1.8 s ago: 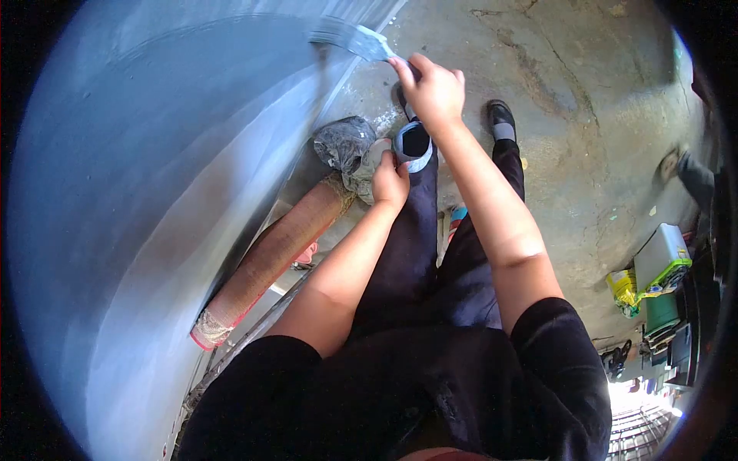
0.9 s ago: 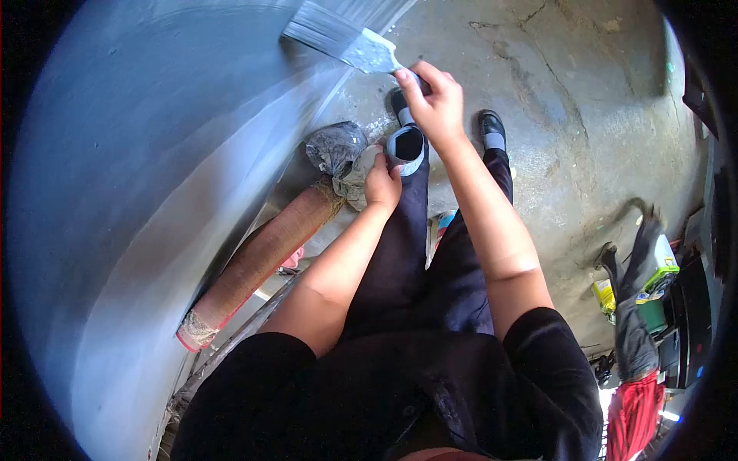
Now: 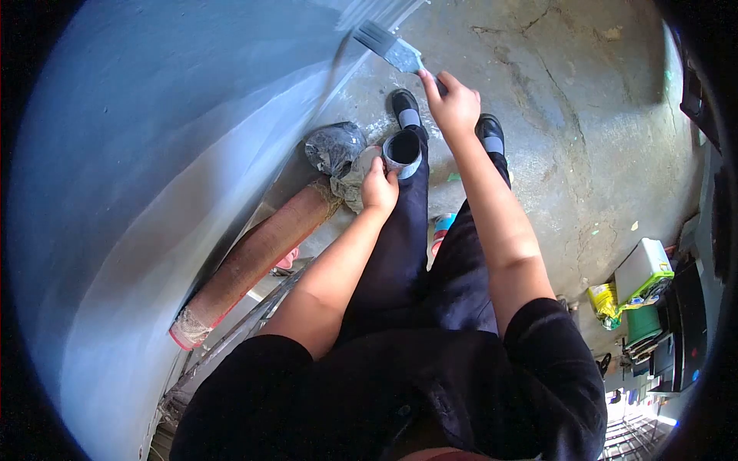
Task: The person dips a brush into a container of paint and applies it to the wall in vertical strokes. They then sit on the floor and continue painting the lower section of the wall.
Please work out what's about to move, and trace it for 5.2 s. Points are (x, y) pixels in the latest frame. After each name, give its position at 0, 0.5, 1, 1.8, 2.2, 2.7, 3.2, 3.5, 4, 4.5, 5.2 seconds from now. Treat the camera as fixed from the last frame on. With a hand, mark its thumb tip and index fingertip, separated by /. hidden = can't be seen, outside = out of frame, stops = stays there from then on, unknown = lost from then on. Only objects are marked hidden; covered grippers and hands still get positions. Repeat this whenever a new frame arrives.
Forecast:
wide flat paintbrush: (399, 54) (391, 47) (392, 42) (393, 47) (398, 53) (401, 55) (408, 50) (387, 36) (392, 40) (396, 42) (403, 38)
small gray paint container: (401, 153) (398, 150) (397, 143) (407, 133) (406, 133) (407, 131) (404, 133) (399, 134) (392, 137) (397, 132) (367, 97)
left hand: (394, 171)/(385, 166) (390, 169)/(382, 164) (390, 160)/(384, 156) (402, 148)/(394, 146) (401, 149)/(393, 147) (403, 147)/(395, 143) (400, 149)/(392, 146) (394, 152)/(387, 149) (386, 154)/(379, 152) (392, 149)/(385, 146) (360, 111)/(355, 105)
right hand: (418, 76)/(435, 89) (408, 64)/(424, 76) (410, 59)/(427, 71) (413, 63)/(430, 68) (419, 71)/(436, 79) (420, 70)/(435, 77) (426, 64)/(441, 73) (403, 54)/(418, 62) (407, 57)/(422, 64) (411, 58)/(426, 64) (417, 50)/(430, 58)

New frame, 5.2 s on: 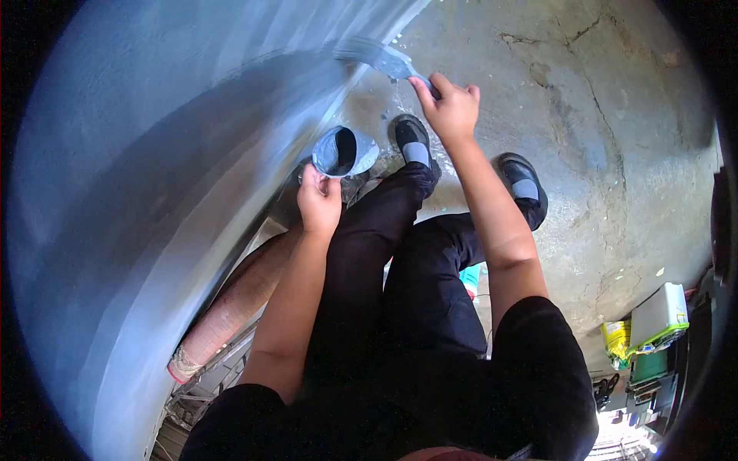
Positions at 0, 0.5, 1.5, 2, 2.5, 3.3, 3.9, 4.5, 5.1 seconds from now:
wide flat paintbrush: (391, 62) (390, 62) (401, 52) (399, 59) (414, 55) (401, 66) (393, 63) (380, 62) (360, 72)
small gray paint container: (344, 152) (345, 145) (346, 139) (351, 136) stops
left hand: (335, 173)/(327, 165) (334, 166)/(327, 156) (334, 158)/(327, 148) (336, 154)/(330, 144) (336, 150)/(329, 140) stops
right hand: (412, 83)/(434, 93) (409, 81)/(430, 91) (418, 72)/(438, 82) (417, 79)/(436, 88) (429, 74)/(446, 85) (420, 81)/(436, 82) (416, 79)/(434, 83) (402, 79)/(421, 81) (387, 89)/(410, 87)

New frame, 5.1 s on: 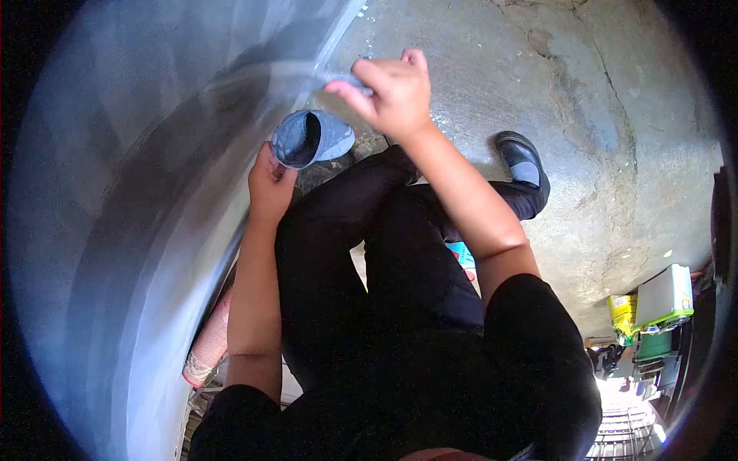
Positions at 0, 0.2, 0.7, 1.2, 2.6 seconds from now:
wide flat paintbrush: (297, 77) (378, 26) (562, 211) (678, 312) outside
small gray paint container: (310, 138) (317, 146) (280, 346) (268, 395) outside
left hand: (295, 160)/(287, 144) (304, 168)/(294, 151) (272, 358)/(258, 355) (278, 396)/(272, 400) outside
right hand: (333, 93)/(365, 83) (396, 46)/(421, 52) (571, 248)/(579, 240) (668, 331)/(669, 323) unknown

